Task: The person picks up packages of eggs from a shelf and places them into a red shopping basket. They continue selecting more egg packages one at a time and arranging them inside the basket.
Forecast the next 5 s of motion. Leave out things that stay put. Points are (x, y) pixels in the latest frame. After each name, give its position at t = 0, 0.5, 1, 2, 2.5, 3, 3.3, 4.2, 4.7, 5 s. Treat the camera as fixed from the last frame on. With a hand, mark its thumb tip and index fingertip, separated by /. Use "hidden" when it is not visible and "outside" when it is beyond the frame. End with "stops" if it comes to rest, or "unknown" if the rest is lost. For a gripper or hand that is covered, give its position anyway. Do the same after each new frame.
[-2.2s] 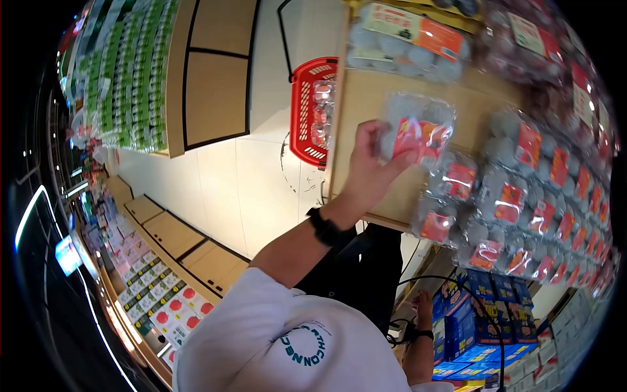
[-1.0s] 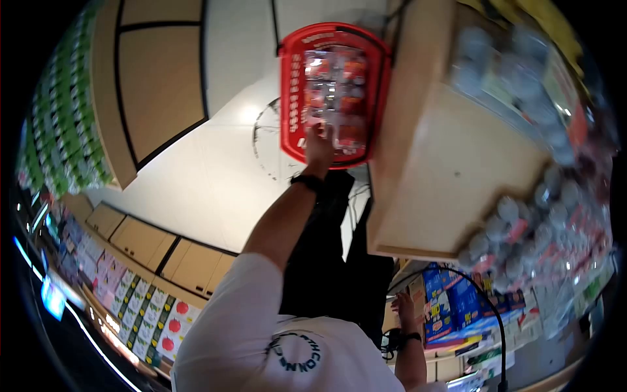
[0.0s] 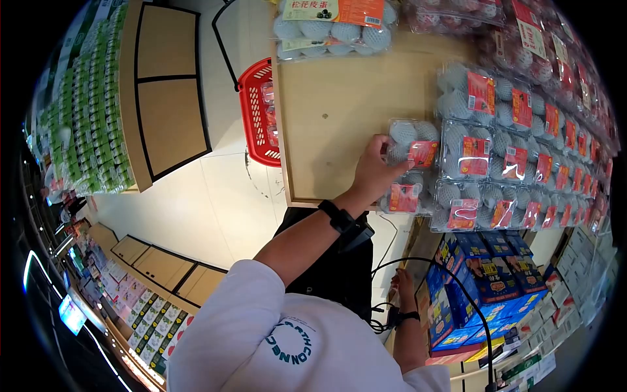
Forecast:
clear egg pack with red label: (412, 144) (255, 148) (260, 137) (269, 137) stops
clear egg pack with red label: (403, 194) (403, 194) (403, 194) (403, 194) (403, 194) (400, 182) (326, 155) (293, 87) hidden hidden
left hand: (410, 161)/(392, 144) (259, 165)/(247, 156) (261, 144)/(251, 141) (260, 138)/(257, 134) (315, 155)/(316, 142) (382, 182)/(376, 156) (302, 161)/(298, 130) (290, 109)/(291, 99) (229, 103)/(231, 116) (255, 158)/(251, 178)
right hand: (400, 268)/(396, 268) (398, 251)/(395, 250) (339, 267)/(340, 266) (381, 227)/(381, 225) (412, 208)/(408, 209) (402, 207)/(400, 201) (365, 200)/(377, 187) (326, 313)/(325, 315) (331, 290)/(333, 293) (342, 274)/(346, 270)

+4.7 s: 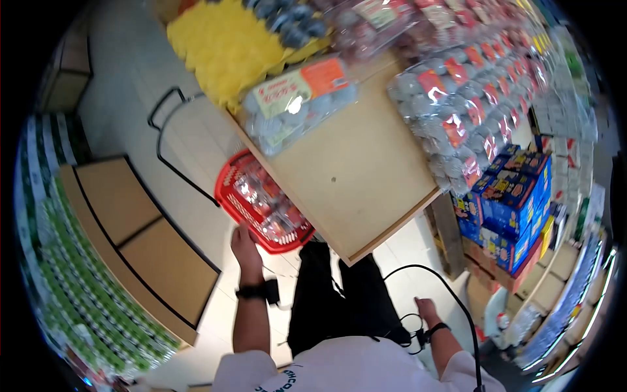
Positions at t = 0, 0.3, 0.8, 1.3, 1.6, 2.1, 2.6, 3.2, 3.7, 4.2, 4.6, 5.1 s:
clear egg pack with red label: (462, 172) (462, 172) (464, 168) (464, 174) (423, 236) (243, 215) (259, 207) (257, 202) (259, 203) (258, 209) stops
left hand: (241, 220)/(252, 230) (334, 246)/(342, 263) (469, 177)/(450, 175) (469, 190)/(455, 184) (425, 252)/(406, 242) (247, 221)/(235, 226) (260, 213)/(251, 209) (258, 207)/(249, 191) (258, 210)/(251, 194) (247, 246)/(249, 252) (240, 327)/(246, 332) (299, 366)/(297, 365)
right hand: (414, 299)/(416, 301) (413, 282)/(412, 277) (435, 269)/(434, 275) (431, 263)/(429, 268) (433, 262)/(434, 266) (411, 291)/(412, 296) (401, 308)/(400, 311) (390, 312)/(388, 316) (385, 311)/(385, 315) (464, 232)/(464, 234) (465, 151)/(449, 150) (454, 138)/(444, 147)

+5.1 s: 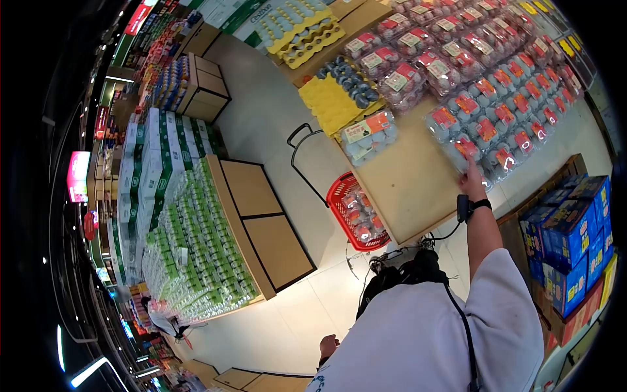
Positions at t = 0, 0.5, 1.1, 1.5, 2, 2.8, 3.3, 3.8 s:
clear egg pack with red label: (463, 150) (459, 153) (461, 146) (461, 166) (360, 221) (351, 195) stops
left hand: (337, 334)/(336, 334) (316, 336)/(318, 337) (325, 334)/(327, 335) (318, 324)/(319, 324) (289, 313)/(292, 314) (320, 343)/(323, 345) (314, 336)/(317, 339) (292, 308)/(294, 311)
right hand: (467, 153)/(465, 162) (468, 156)/(466, 158) (467, 143)/(460, 150) (465, 171)/(456, 174) (355, 225)/(355, 225) (346, 199)/(346, 202) (342, 210)/(345, 210) (356, 228)/(362, 228)

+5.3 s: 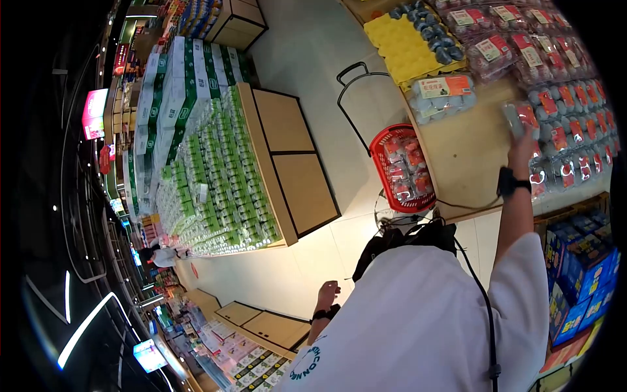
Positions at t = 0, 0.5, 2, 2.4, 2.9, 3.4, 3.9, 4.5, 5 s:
clear egg pack with red label: (522, 120) (393, 183) (400, 145) (404, 142) (401, 141) (406, 141) stops
left hand: (336, 281)/(337, 281) (329, 205)/(332, 205) (316, 218)/(317, 221) (318, 215)/(319, 218) (318, 217)/(320, 219) (318, 220)/(320, 222) (319, 221)/(321, 224) (320, 219)/(322, 222) (320, 210)/(319, 216)
right hand: (511, 130)/(522, 121) (403, 180)/(405, 181) (406, 142)/(406, 143) (411, 140)/(410, 139) (406, 138)/(403, 140) (405, 144)/(405, 146) (405, 143)/(413, 154) (407, 153)/(402, 152) (415, 182)/(418, 181)

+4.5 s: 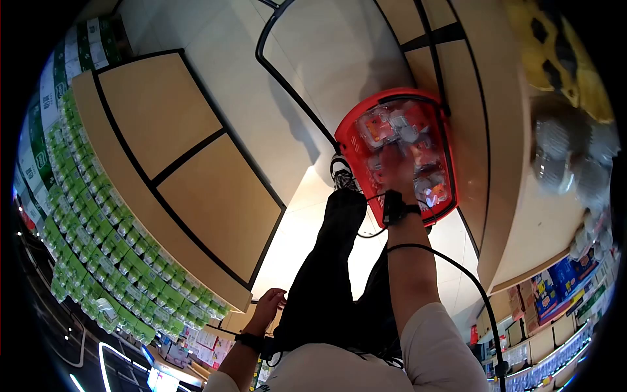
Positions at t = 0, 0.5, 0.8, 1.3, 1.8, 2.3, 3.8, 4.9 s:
clear egg pack with red label: hidden hidden hidden (609, 259) (601, 259) (537, 337) (381, 160) (381, 160)
left hand: (281, 292)/(285, 291) (281, 295)/(281, 298) (275, 309)/(276, 316) (338, 364)/(335, 361) (343, 367)/(342, 363) (313, 340)/(314, 338) (323, 337)/(325, 336) (347, 359)/(350, 359)
right hand: (413, 144)/(403, 142) (482, 288)/(483, 276) (572, 298)/(568, 290) (607, 253)/(596, 243) (601, 258)/(597, 246) (543, 334)/(552, 313) (485, 316)/(488, 303) (613, 230)/(611, 220)

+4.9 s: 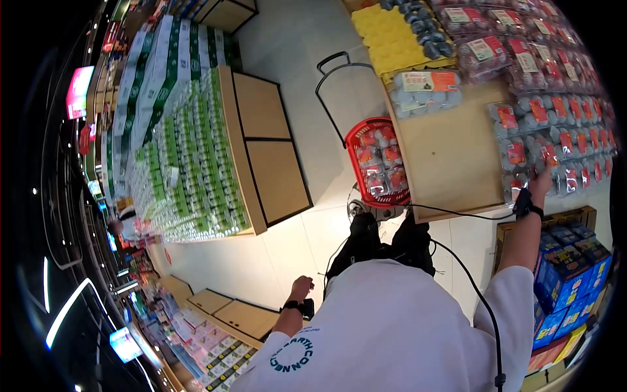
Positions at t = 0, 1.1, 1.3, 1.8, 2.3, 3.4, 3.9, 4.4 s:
clear egg pack with red label: (542, 154) (375, 153) (391, 157) stops
clear egg pack with red label: (534, 112) (534, 112) (534, 112) (534, 112) (534, 112) (456, 159) (369, 182) (372, 176)
left hand: (310, 279)/(313, 282) (299, 288)/(299, 292) (299, 285)/(300, 290) (299, 277)/(300, 280) (308, 258)/(308, 261) (320, 270)/(319, 277) (295, 263)/(296, 266) (296, 268)/(298, 271)
right hand: (541, 158)/(542, 157) (374, 154)/(385, 152) (393, 155)/(401, 159) (390, 161)/(395, 156) (482, 168)/(484, 166) (459, 164)/(469, 165) (371, 181)/(378, 181) (376, 174)/(382, 172)

